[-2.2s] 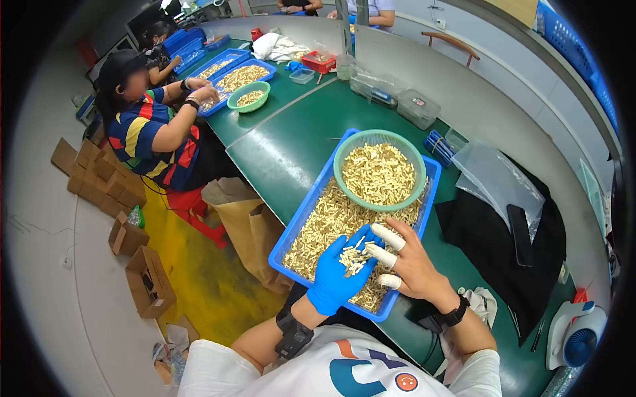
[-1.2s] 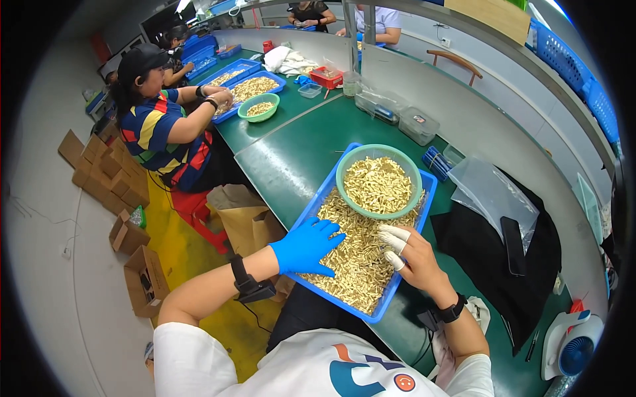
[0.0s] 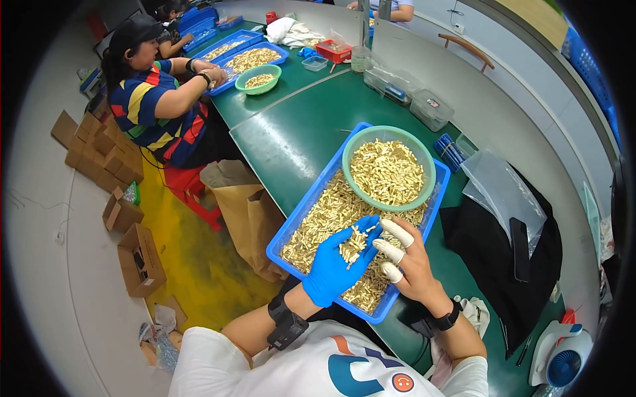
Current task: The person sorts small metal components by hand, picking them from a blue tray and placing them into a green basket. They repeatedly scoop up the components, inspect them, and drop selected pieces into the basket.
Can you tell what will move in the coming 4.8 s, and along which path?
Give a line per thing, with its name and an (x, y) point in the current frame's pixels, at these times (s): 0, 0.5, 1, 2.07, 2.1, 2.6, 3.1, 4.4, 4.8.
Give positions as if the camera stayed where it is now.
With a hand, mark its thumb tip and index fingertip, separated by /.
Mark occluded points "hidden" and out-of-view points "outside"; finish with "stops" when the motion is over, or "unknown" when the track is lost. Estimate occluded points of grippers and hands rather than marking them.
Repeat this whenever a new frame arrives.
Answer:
right hand: (379, 268)/(376, 242) (355, 291)/(349, 254) (367, 273)/(369, 233) (375, 267)/(374, 232) (374, 267)/(373, 233) (402, 258)/(394, 236) (388, 274)/(381, 246) (367, 281)/(363, 252) (373, 270)/(373, 239)

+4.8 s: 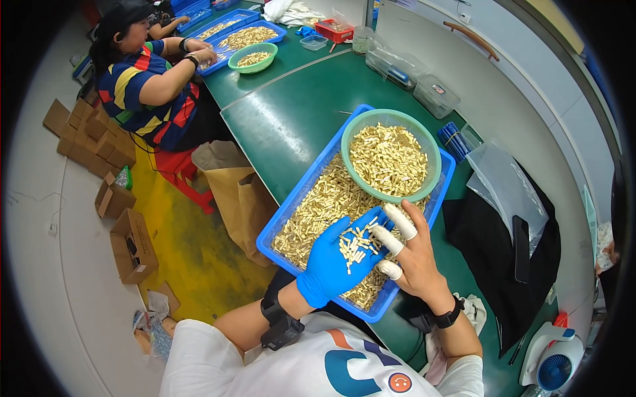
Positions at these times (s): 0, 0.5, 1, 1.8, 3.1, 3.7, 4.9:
left hand: (345, 217)/(378, 208) (344, 216)/(375, 206) (401, 120)/(419, 117) (322, 257)/(321, 232) (361, 227)/(357, 235) (350, 221)/(374, 212) (342, 216)/(377, 208)
right hand: (372, 265)/(373, 232) (389, 248)/(392, 214) (400, 240)/(401, 212) (390, 247)/(391, 223) (390, 248)/(387, 227) (373, 262)/(376, 232) (367, 277)/(369, 233)

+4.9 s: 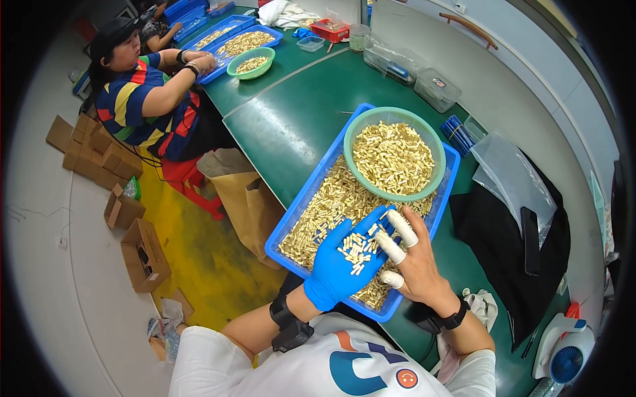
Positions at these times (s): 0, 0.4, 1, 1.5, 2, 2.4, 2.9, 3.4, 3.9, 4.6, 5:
handful of small brass components: (359, 249) (357, 250) (361, 252) (359, 245) (328, 209) hidden hidden hidden hidden hidden hidden
handful of small brass components: hidden hidden hidden hidden hidden hidden hidden hidden (344, 231) (354, 248) (353, 250)
left hand: (348, 218)/(382, 208) (350, 219)/(386, 209) (353, 222)/(387, 213) (348, 220)/(380, 208) (314, 186)/(341, 171) (362, 128)/(375, 125) (358, 258)/(360, 229) (350, 268)/(353, 252) (342, 210)/(362, 208) (345, 214)/(377, 207) (347, 221)/(379, 214)
right hand: (375, 278)/(375, 233) (368, 288)/(364, 248) (370, 281)/(368, 242) (375, 274)/(374, 233) (397, 250)/(400, 216) (392, 246)/(396, 215) (387, 243)/(392, 216) (385, 244)/(386, 223) (394, 244)/(394, 221) (365, 276)/(370, 236) (356, 281)/(363, 232)

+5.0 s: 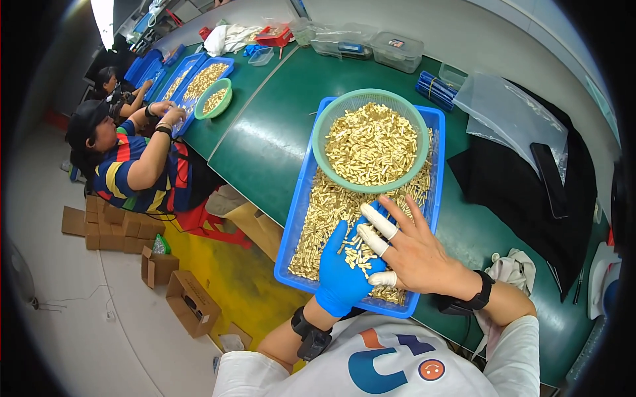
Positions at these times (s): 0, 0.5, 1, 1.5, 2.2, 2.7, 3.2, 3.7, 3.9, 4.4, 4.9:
handful of small brass components: (359, 252) (359, 252) (360, 253) (364, 249) (362, 244) (359, 247) (359, 246) (362, 246) (363, 247) (360, 244) (320, 166)
right hand: (369, 283)/(362, 232) (370, 277)/(374, 217) (370, 285)/(358, 245) (374, 290)/(353, 261) (399, 259)/(394, 229) (403, 257)/(398, 222) (390, 277)/(377, 245) (376, 274)/(367, 239) (381, 285)/(368, 253) (376, 288)/(363, 253) (389, 260)/(383, 221)

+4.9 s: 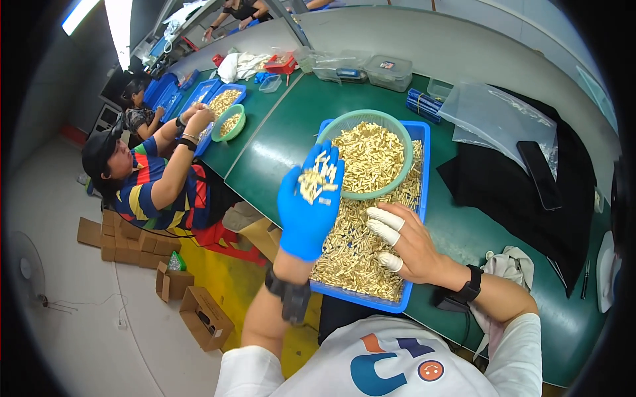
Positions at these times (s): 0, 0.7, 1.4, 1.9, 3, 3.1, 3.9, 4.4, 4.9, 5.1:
left hand: (297, 163)/(320, 142) (380, 251)/(383, 231) (374, 249)/(366, 245) (346, 232)/(361, 219) (335, 233)/(360, 211) (336, 232)/(361, 212) (341, 232)/(366, 213) (337, 233)/(363, 211) (335, 235)/(363, 214) (332, 234)/(360, 213)
right hand: (379, 257)/(372, 223) (403, 226)/(391, 199) (393, 228)/(385, 205) (394, 232)/(384, 210) (375, 280)/(363, 249) (373, 280)/(362, 248) (365, 294)/(352, 260) (368, 284)/(360, 239) (367, 279)/(360, 235) (366, 274)/(365, 225)

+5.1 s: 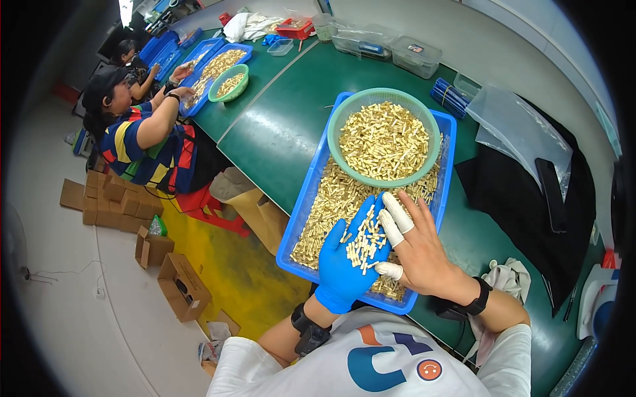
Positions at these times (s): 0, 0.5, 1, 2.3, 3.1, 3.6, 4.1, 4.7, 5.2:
left hand: (340, 220)/(373, 199) (338, 218)/(366, 195) (337, 219)/(366, 196) (336, 219)/(368, 195) (346, 89)/(363, 90) (364, 261)/(375, 231) (357, 260)/(356, 244) (351, 219)/(368, 213) (341, 213)/(376, 195)
right hand: (374, 269)/(380, 215) (394, 252)/(400, 199) unknown

